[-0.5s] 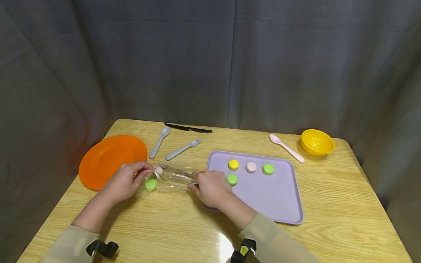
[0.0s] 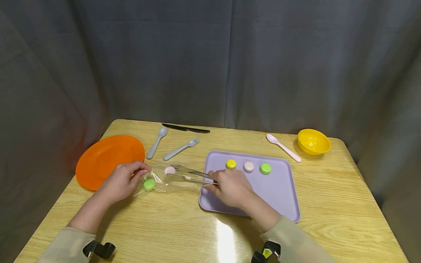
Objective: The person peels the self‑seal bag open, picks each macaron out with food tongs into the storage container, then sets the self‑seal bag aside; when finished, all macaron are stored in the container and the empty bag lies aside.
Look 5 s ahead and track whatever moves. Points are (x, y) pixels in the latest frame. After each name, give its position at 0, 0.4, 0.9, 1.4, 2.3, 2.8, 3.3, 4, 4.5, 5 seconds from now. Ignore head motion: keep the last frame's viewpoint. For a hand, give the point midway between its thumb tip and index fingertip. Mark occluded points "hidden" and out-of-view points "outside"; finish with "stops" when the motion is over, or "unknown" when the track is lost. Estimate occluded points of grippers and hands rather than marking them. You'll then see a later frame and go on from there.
metal food tongs: (199, 177) (214, 178) (241, 181) (269, 182) (278, 191) (265, 185) (229, 179) (190, 181) (178, 183) (176, 185)
pale pink macaron: (170, 171) (186, 173) (212, 172) (240, 170) (249, 181) stops
right hand: (208, 183) (227, 185) (253, 190) (276, 190) (286, 198) (273, 193) (243, 187) (205, 186) (194, 187) (193, 189)

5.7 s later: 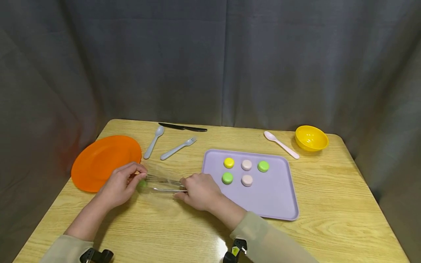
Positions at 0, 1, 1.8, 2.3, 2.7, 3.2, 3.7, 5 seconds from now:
metal food tongs: (170, 185) (190, 182) (230, 176) (258, 175) (284, 182) (293, 191) (294, 191) (325, 187)
green macaron: (141, 183) (160, 181) (200, 170) (226, 166) (250, 170) (263, 179) stops
clear self-seal bag: (163, 183) (168, 179) (168, 179) (169, 178) (170, 178) (170, 178) (170, 178) (173, 185)
left hand: (151, 173) (150, 172) (151, 173) (152, 173) (153, 173) (152, 174) (151, 174) (159, 185)
right hand: (183, 189) (205, 189) (242, 183) (271, 187) (290, 191) (302, 200) (304, 203) (329, 201)

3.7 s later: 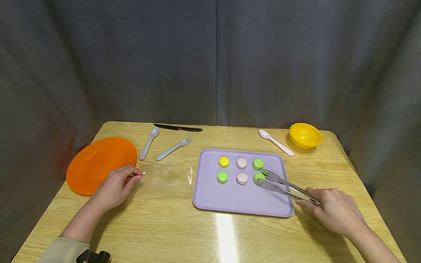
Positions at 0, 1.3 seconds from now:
metal food tongs: (288, 188) (319, 183)
left hand: (147, 175) (154, 185)
right hand: (299, 199) (323, 197)

